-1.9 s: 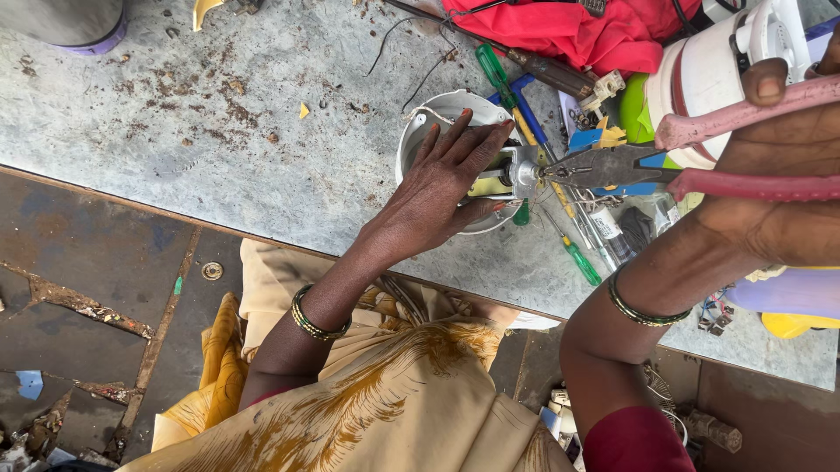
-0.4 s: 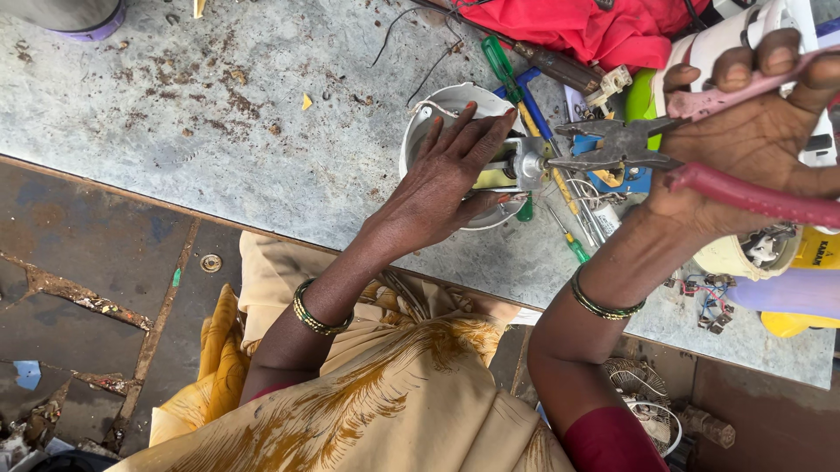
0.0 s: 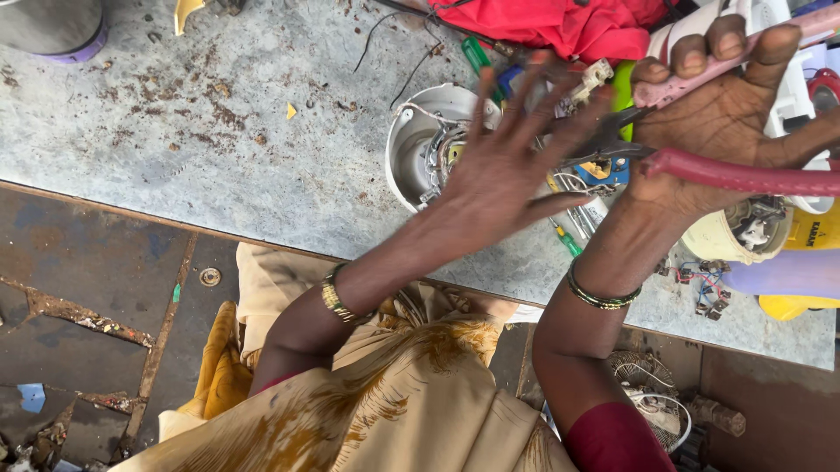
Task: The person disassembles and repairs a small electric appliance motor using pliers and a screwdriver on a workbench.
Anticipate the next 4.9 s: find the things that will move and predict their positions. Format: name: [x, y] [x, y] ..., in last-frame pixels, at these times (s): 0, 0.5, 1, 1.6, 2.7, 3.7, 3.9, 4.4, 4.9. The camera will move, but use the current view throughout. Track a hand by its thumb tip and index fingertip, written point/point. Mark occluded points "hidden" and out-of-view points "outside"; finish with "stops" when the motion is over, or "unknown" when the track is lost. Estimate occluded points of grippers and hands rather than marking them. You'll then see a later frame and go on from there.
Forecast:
pink-handled pliers: [650, 128] [674, 134] [687, 145] [668, 143] [649, 173] [664, 168] [656, 175] [649, 189] [651, 188]
electric motor in white housing: [446, 148] [446, 148] [446, 148] [462, 159] [455, 158] stops
left hand: [585, 208]/[599, 108] [643, 169]/[661, 134] [621, 207]/[663, 150] [494, 233]/[489, 124] [487, 199]/[497, 126] [583, 234]/[602, 208] [566, 191]/[603, 199] [616, 213]/[645, 215] [636, 212]/[669, 224]
right hand: outside/[770, 65] outside outside/[829, 127] outside [832, 188]/[810, 112] outside outside outside outside

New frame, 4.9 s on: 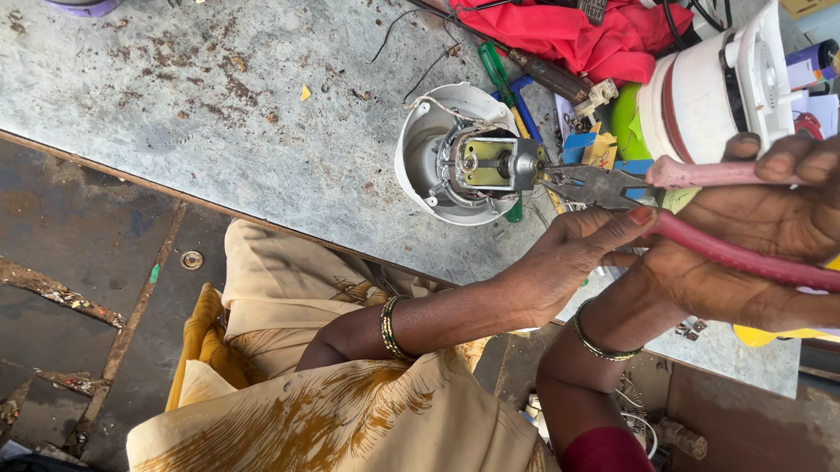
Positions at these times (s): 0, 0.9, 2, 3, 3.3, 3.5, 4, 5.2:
pink-handled pliers: [654, 195] [650, 189] [640, 178] [638, 166] [622, 169] [631, 172] [642, 177] [646, 154]
left hand: [637, 218]/[662, 233] [638, 216]/[666, 233] [618, 205]/[653, 219] [503, 204]/[494, 102] [512, 197]/[506, 137] [516, 195]/[512, 137] [510, 207]/[514, 137] [618, 182]/[628, 101]
right hand: outside/[830, 187] outside/[824, 183] outside/[815, 128] [813, 221]/[790, 114] [783, 213]/[764, 127] [763, 225]/[749, 137] [748, 222]/[742, 144] [780, 182]/[802, 55]

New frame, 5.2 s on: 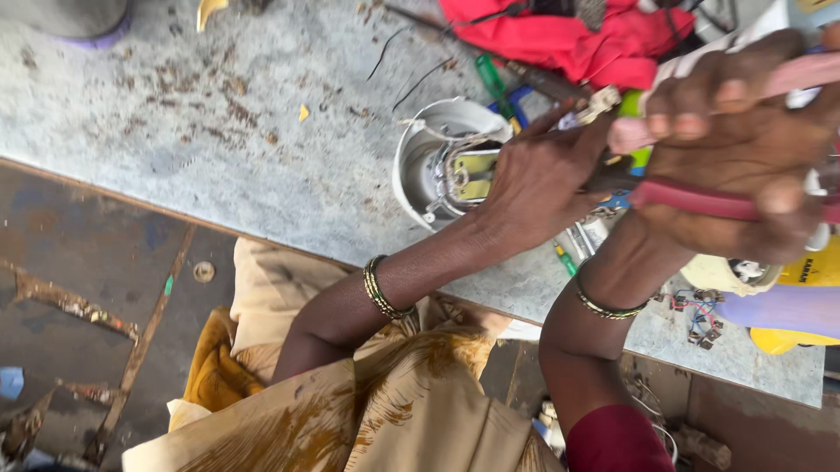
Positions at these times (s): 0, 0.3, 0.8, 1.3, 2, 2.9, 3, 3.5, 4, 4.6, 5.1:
pink-handled pliers: [637, 165] [631, 174] [635, 168] [631, 164] [607, 140] [653, 197] [651, 204] [679, 184] [682, 206] [663, 228] [608, 284]
electric motor in white housing: [458, 168] [458, 168] [472, 166] [466, 161] [480, 168] [498, 182] [502, 180] [504, 178] [532, 188] [500, 174] [500, 174]
left hand: [614, 191]/[619, 109] [605, 183]/[601, 137] [502, 237]/[491, 110] [488, 212]/[503, 149] [488, 208]/[514, 152] [496, 221]/[552, 148] [499, 223]/[558, 152] [498, 212]/[550, 130] [535, 266]/[592, 121] [618, 235]/[657, 182] [604, 276]/[669, 290]
right hand: [774, 198]/[797, 59] outside outside/[818, 89] [735, 138]/[735, 89] [741, 96]/[691, 70] outside/[826, 145] outside/[803, 147] outside/[829, 133] outside [729, 235]/[747, 171] [639, 292]/[641, 260]

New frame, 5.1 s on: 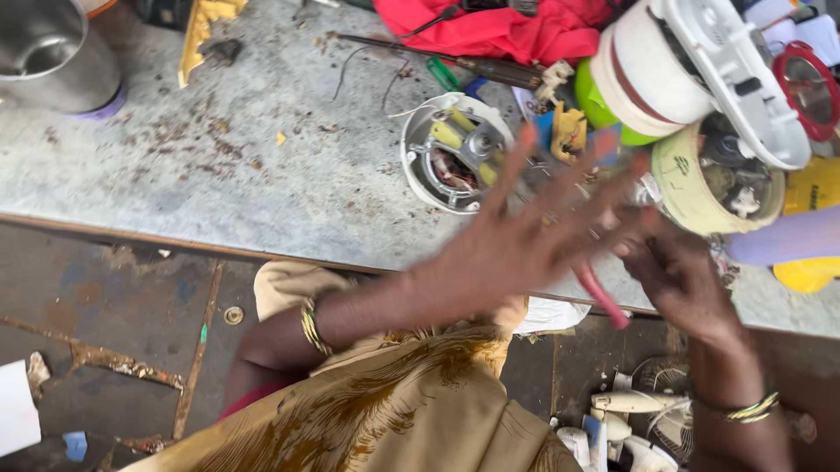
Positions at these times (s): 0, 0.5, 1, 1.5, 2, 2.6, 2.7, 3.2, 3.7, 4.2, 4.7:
pink-handled pliers: [584, 243] [525, 219] [530, 212] [529, 221] [531, 216] [529, 211] [533, 209] [549, 219] [530, 209] [530, 211] [536, 209]
left hand: [558, 227]/[614, 222] [537, 293]/[546, 264] [542, 283]/[550, 268] [530, 295]/[541, 281] [530, 286]/[541, 275] [553, 276]/[559, 241] [553, 273]/[560, 237] [546, 295]/[560, 273] [539, 278]/[549, 266] [552, 284]/[562, 262] [559, 278]/[569, 268]
right hand: [615, 244]/[611, 212] [556, 236]/[546, 221] [554, 228]/[549, 207] [568, 235]/[564, 207] [566, 228]/[564, 203] [564, 272]/[550, 192] [543, 281]/[554, 188] [572, 220]/[573, 183] [557, 209]/[553, 176] [524, 268]/[554, 167] [526, 254]/[562, 157]

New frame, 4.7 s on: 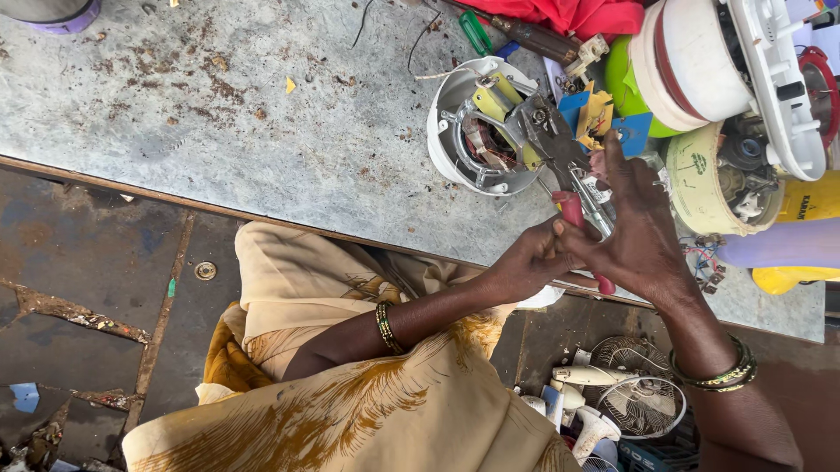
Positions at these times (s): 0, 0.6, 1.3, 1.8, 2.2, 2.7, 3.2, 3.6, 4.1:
pink-handled pliers: [575, 184] [576, 181] [576, 181] [579, 185] [587, 184] [593, 179] [578, 181] [579, 190] [603, 182]
electric motor in white housing: [488, 127] [488, 127] [488, 127] [496, 124] [494, 126] [502, 120] [507, 110] [505, 117] [510, 111]
left hand: [585, 258]/[595, 248] [586, 254]/[597, 244] [495, 167]/[491, 72] [515, 189]/[532, 80] [514, 183]/[532, 88] [528, 180]/[537, 97] [557, 180]/[528, 80] [549, 184]/[520, 89] [533, 193]/[538, 79]
right hand: [559, 232]/[621, 130] [555, 218]/[619, 130] [566, 204]/[607, 132] [573, 205]/[603, 147] [588, 199]/[613, 149] [601, 182]/[614, 145] [571, 197]/[598, 155] [580, 200]/[600, 161] [609, 189]/[622, 156]

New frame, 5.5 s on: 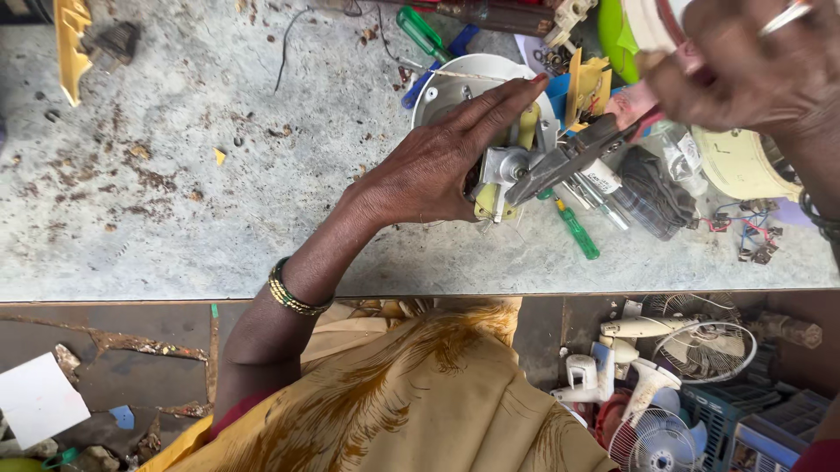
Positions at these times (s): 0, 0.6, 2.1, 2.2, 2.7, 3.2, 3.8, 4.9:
pink-handled pliers: [617, 128] [603, 181] hidden hidden [595, 244] stops
electric motor in white housing: [491, 136] [491, 126] [479, 125] stops
left hand: [486, 220]/[541, 82] [525, 195]/[480, 72] [539, 188]/[484, 77] [538, 192]/[484, 77] [540, 192]/[484, 75] [546, 189]/[485, 76] [545, 196]/[487, 73] [475, 214]/[384, 140]
right hand: [644, 98]/[662, 55] [643, 170]/[649, 162] [533, 187]/[541, 152] [534, 180]/[547, 142] [527, 185]/[547, 139] [529, 182]/[540, 141] [557, 179]/[528, 151] outside

